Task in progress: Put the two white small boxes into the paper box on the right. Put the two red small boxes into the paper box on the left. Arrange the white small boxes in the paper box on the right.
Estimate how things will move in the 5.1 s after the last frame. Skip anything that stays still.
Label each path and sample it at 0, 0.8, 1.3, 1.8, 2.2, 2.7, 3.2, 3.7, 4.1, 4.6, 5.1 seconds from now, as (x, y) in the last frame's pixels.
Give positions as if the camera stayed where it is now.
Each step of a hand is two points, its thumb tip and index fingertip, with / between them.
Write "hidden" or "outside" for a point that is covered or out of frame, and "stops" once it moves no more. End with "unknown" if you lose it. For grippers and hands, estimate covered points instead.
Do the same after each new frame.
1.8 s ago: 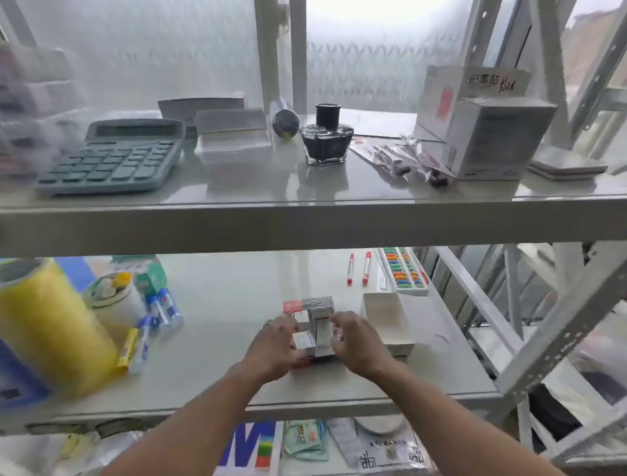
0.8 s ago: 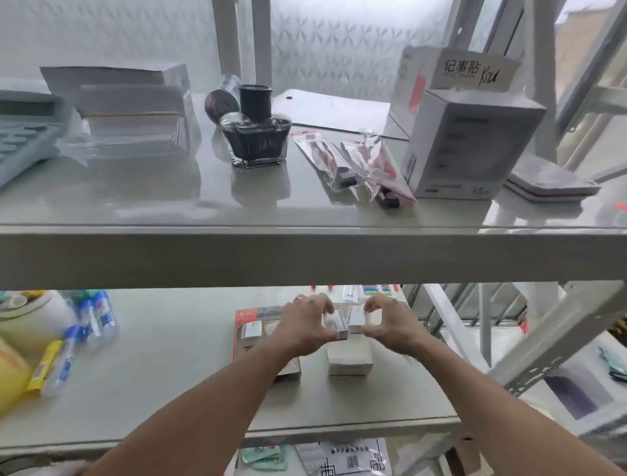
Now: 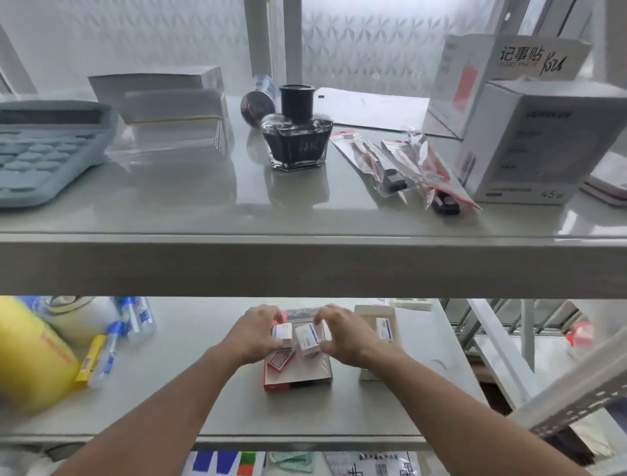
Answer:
small white box: (283, 335) (350, 324) (385, 337) hidden hidden hidden hidden hidden hidden hidden hidden
small white box: (308, 339) (391, 331) (397, 342) (392, 349) (388, 354) stops
small red box: hidden hidden (320, 349) (307, 342) (304, 342) (304, 350) stops
left hand: (285, 343)/(282, 326) (357, 338)/(348, 322) (336, 326)/(337, 318) (281, 361)/(289, 342) (276, 369)/(288, 339) (289, 361)/(285, 332) (291, 361)/(287, 331) (291, 361)/(288, 330) (291, 362)/(287, 332) (313, 331)/(315, 321) (356, 331)/(359, 339)
right hand: (322, 342)/(315, 324) (403, 341)/(399, 329) (402, 334)/(396, 323) (320, 341)/(308, 331) (317, 344)/(304, 333) (305, 362)/(304, 333) (303, 362)/(301, 333) (302, 362)/(302, 333) (302, 362)/(303, 335) (351, 310)/(352, 302) (383, 323)/(376, 320)

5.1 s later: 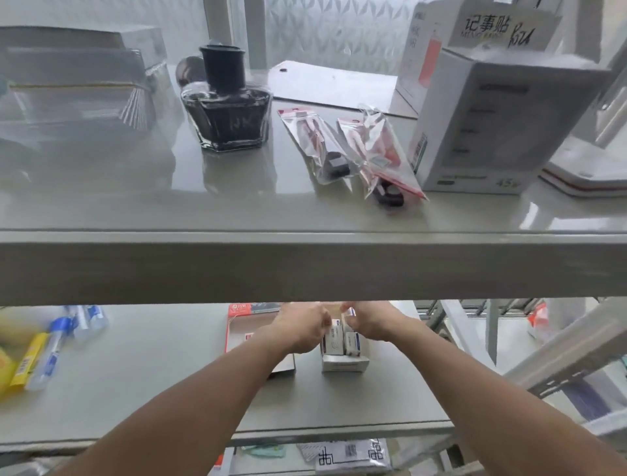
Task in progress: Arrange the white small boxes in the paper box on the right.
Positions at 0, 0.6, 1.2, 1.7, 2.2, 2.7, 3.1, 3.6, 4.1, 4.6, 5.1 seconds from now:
left hand: (321, 322)/(325, 330) (330, 333)/(328, 333) (330, 337)/(331, 328) (324, 340)/(329, 332) (327, 336)/(322, 342) (327, 328)/(330, 329) (324, 332)/(330, 322) (321, 333)/(332, 309) (321, 337)/(333, 309) (321, 334)/(331, 310) (320, 331)/(331, 316)
right hand: (349, 314)/(343, 310) (346, 333)/(336, 315) (350, 322)/(347, 329) (344, 339)/(341, 333) (341, 335)/(346, 326) (359, 323)/(362, 326) (351, 328)/(353, 324) (346, 328)/(337, 310) (345, 334)/(343, 321) (352, 329)/(353, 312) (353, 325)/(358, 326)

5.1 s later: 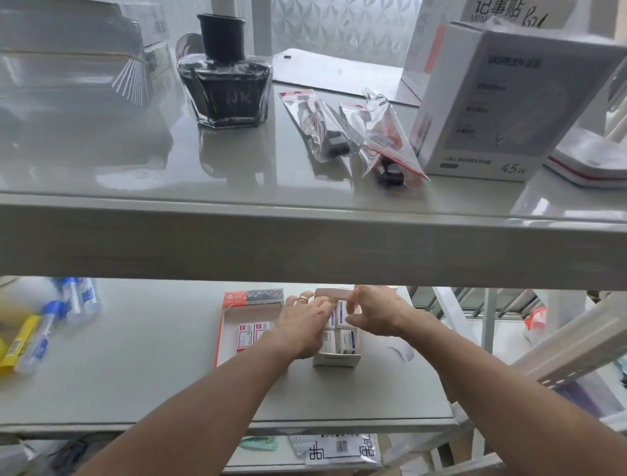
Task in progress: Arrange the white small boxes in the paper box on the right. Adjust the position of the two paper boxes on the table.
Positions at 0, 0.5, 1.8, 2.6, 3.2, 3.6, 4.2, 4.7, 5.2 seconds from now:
left hand: (315, 323)/(327, 309) (318, 322)/(327, 318) (335, 350)/(328, 323) (332, 355)/(326, 331) (337, 350)/(330, 326) (325, 366)/(321, 356) (327, 358)/(323, 355) (238, 339)/(234, 324) (229, 371)/(231, 368)
right hand: (348, 318)/(354, 320) (350, 326)/(356, 327) (347, 355)/(346, 325) (347, 356)/(346, 327) (346, 354)/(346, 324) (353, 358)/(353, 343) (352, 356)/(352, 358) (286, 340)/(284, 326) (363, 372)/(358, 359)

